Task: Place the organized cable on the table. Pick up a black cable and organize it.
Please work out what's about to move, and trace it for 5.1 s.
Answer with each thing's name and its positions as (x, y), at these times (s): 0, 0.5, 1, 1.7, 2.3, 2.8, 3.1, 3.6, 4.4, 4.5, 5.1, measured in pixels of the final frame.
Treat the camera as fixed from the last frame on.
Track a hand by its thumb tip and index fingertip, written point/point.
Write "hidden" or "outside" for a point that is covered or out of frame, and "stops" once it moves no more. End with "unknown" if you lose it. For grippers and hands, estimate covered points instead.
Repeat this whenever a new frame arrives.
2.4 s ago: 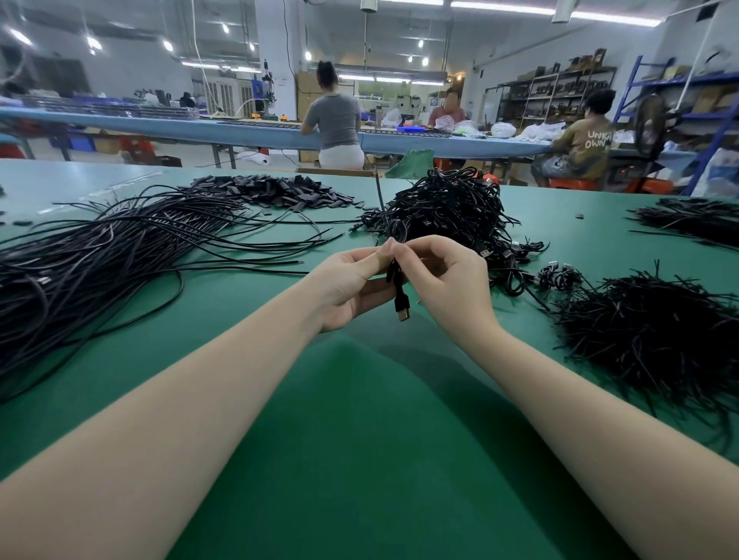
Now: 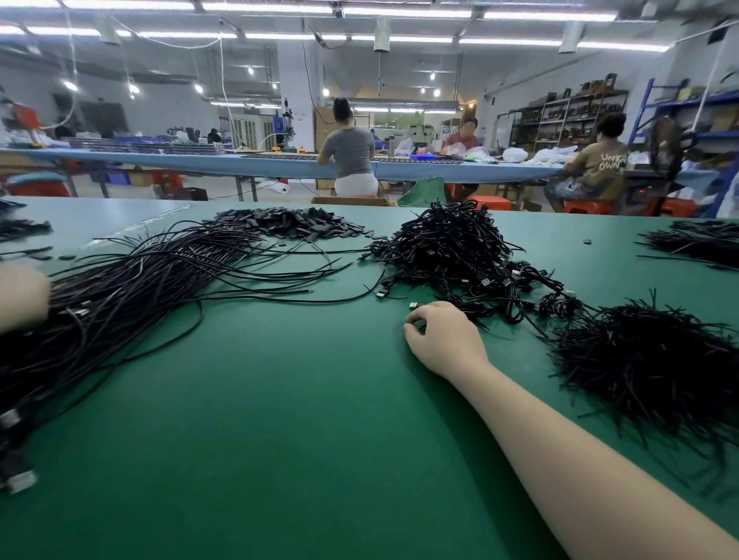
black USB cable: hidden hidden (393, 224) (381, 357) (386, 430) (337, 430) (374, 362) (342, 259) (352, 290) (353, 265) (354, 284)
right hand: (409, 319)/(406, 320) (409, 318)/(406, 319) (401, 260)/(427, 222) (416, 295)/(415, 258) (406, 262)/(404, 270) (363, 303)/(358, 331) (411, 249)/(413, 282) (373, 281)/(404, 310) (382, 262)/(376, 282) (368, 280)/(358, 296) (374, 298)/(352, 297)

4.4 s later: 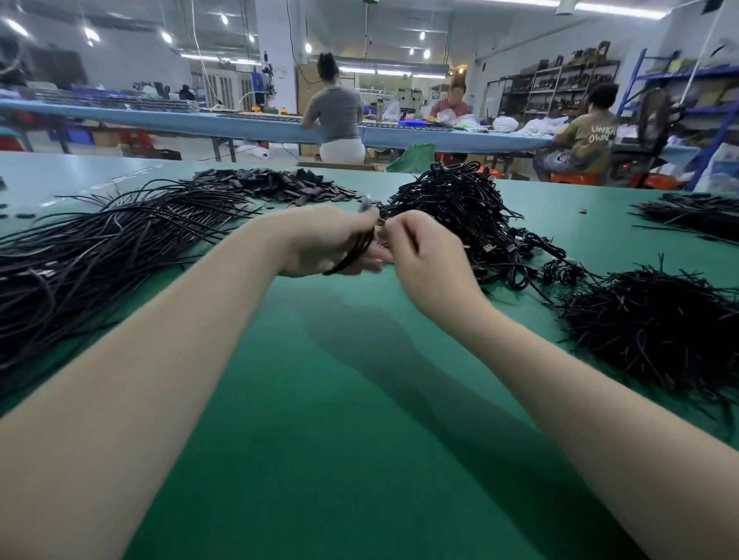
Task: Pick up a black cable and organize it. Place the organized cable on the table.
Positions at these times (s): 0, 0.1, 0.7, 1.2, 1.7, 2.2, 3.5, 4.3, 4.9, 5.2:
black USB cable: (356, 251) (357, 223) (357, 245) (377, 253) (391, 252) (401, 258) (369, 241) (375, 246) (378, 246) (381, 248)
black twist tie: hidden hidden hidden hidden hidden hidden hidden hidden (552, 307) (503, 258)
left hand: (381, 212)/(394, 249) (359, 180)/(388, 210) (374, 193)/(374, 206) (384, 211)/(390, 233) (393, 224)/(405, 242) (405, 235)/(422, 259) (363, 246)/(355, 273) (366, 253)/(356, 277) (374, 254)/(358, 279) (377, 260)/(369, 281)
right hand: (390, 219)/(382, 242) (374, 240)/(364, 257) (379, 260)/(355, 258) (383, 261)/(373, 262) (376, 259)/(381, 280) (403, 267)/(403, 281) (493, 307)/(505, 301) (533, 309)/(552, 292) (561, 303)/(551, 302) (512, 259)/(500, 257)

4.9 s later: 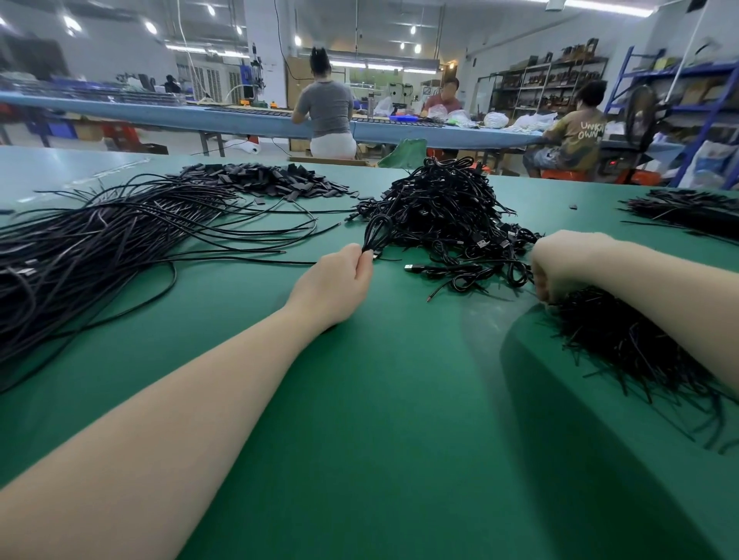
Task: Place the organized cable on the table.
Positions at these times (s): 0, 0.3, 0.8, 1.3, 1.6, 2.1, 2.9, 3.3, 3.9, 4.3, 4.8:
black USB cable: (372, 241) (375, 243) (383, 252) (406, 271) (408, 228) (386, 238) (376, 265) (383, 235) (369, 246) (369, 240) (378, 245)
black twist tie: (545, 303) (497, 253) (379, 242) (402, 256) (401, 242) (381, 251) (384, 261) (386, 240) (378, 245) (381, 240) (390, 241)
left hand: (367, 249)/(351, 275) (371, 255)/(362, 277) (390, 258)/(373, 279) (401, 276)/(384, 267) (397, 240)/(392, 254) (375, 242)/(374, 248) (384, 261)/(381, 274) (367, 243)/(380, 230) (362, 237)/(380, 234) (379, 239)/(377, 235) (369, 244)/(394, 235)
right hand: (554, 298)/(544, 298) (506, 254)/(494, 252) (388, 232)/(380, 234) (398, 253)/(408, 236) (399, 236)/(423, 225) (381, 256)/(384, 253) (398, 260)/(400, 265) (393, 242)/(393, 250) (387, 250)/(385, 254) (390, 246)/(386, 252) (396, 243)/(392, 247)

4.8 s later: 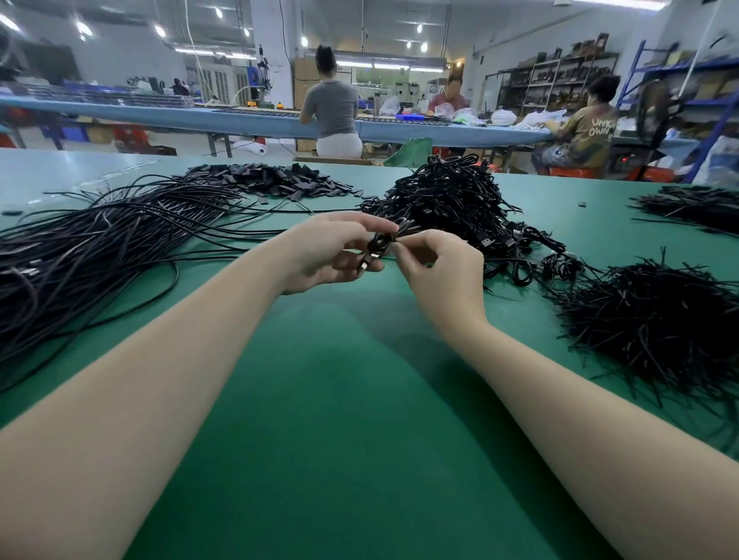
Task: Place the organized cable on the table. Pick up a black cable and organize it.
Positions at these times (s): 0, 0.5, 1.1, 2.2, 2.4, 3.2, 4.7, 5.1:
black USB cable: (380, 244) (383, 238) (361, 247) hidden hidden hidden hidden hidden
black USB cable: hidden hidden hidden hidden hidden (382, 178) (353, 242) (354, 194)
black twist tie: (393, 240) (389, 243) (374, 251) hidden hidden hidden hidden hidden
left hand: (371, 243)/(396, 234) (385, 251)/(392, 237) (377, 246)/(370, 253) unknown
right hand: (398, 241)/(394, 246) (394, 247)/(388, 252) (390, 248)/(396, 259) (397, 282)/(391, 281) (397, 282)/(389, 282) (388, 242)/(426, 191) (388, 247)/(396, 280) (371, 245)/(358, 261)

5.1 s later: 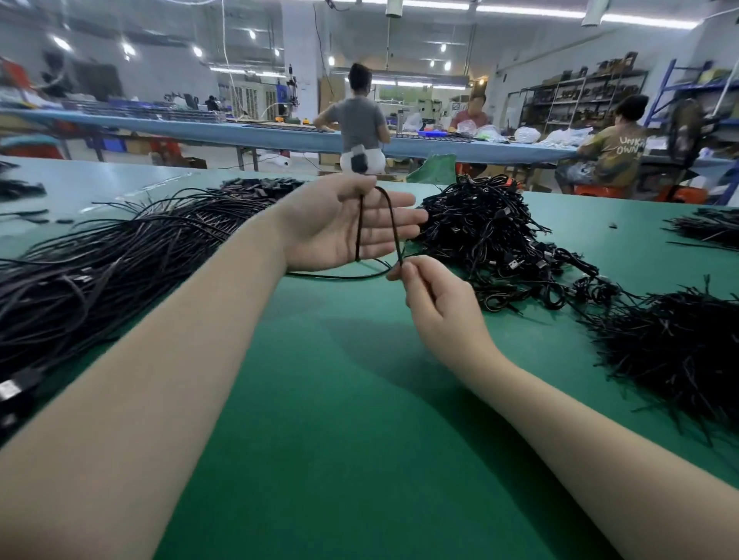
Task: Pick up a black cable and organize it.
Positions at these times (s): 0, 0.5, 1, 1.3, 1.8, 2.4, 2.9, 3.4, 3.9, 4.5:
black USB cable: (390, 214) (378, 240) (353, 203) (394, 242) (402, 253) (411, 263) (420, 272) (436, 283) (455, 286) (415, 260)
left hand: (375, 182)/(410, 203) (414, 182)/(425, 224) (370, 121)/(379, 135) (409, 202)/(431, 234) (425, 206)/(431, 220) (427, 221)/(438, 254) (429, 236)/(442, 258) (401, 274)/(428, 240) (454, 292)/(432, 285) (412, 264)/(399, 290)
right hand: (406, 265)/(392, 280) (436, 250)/(437, 277) (424, 268)/(417, 288) (427, 234)/(415, 248) (418, 254)/(401, 264) (415, 269)/(401, 274) (397, 277)/(418, 297) (445, 290)/(450, 303) (458, 282)/(480, 287) (636, 269)/(692, 269)

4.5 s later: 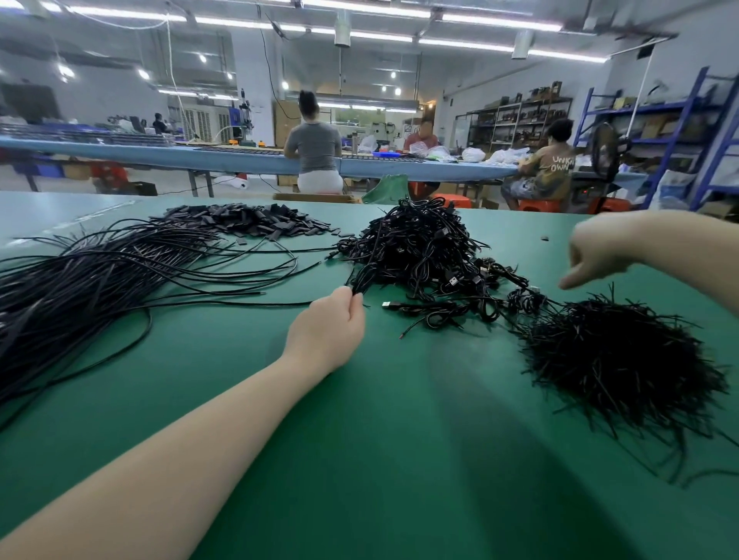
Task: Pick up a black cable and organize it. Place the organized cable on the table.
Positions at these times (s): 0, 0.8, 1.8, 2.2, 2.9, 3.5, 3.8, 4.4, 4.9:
black USB cable: (357, 286) (346, 276) (387, 312) (405, 328) (362, 282) (366, 288) (358, 305) (358, 282) (370, 290)
black twist tie: hidden (575, 294) (345, 285) (393, 299) (365, 291) (369, 296) (369, 301) (368, 281) (381, 285)
left hand: (354, 290)/(343, 317) (346, 284)/(343, 307) (357, 304)/(355, 307) (384, 321)/(366, 323) (362, 288)/(365, 301) (367, 285)/(383, 292) (366, 294)/(373, 300) (368, 282)/(372, 282) (361, 291)/(382, 282)
right hand: (553, 283)/(596, 281) (569, 291)/(578, 289) (353, 289)/(349, 283) (392, 290)/(389, 283) (367, 293)/(365, 305) (369, 296)/(369, 305) (381, 301)/(382, 307) (369, 283)/(368, 293) (391, 287)/(389, 291)

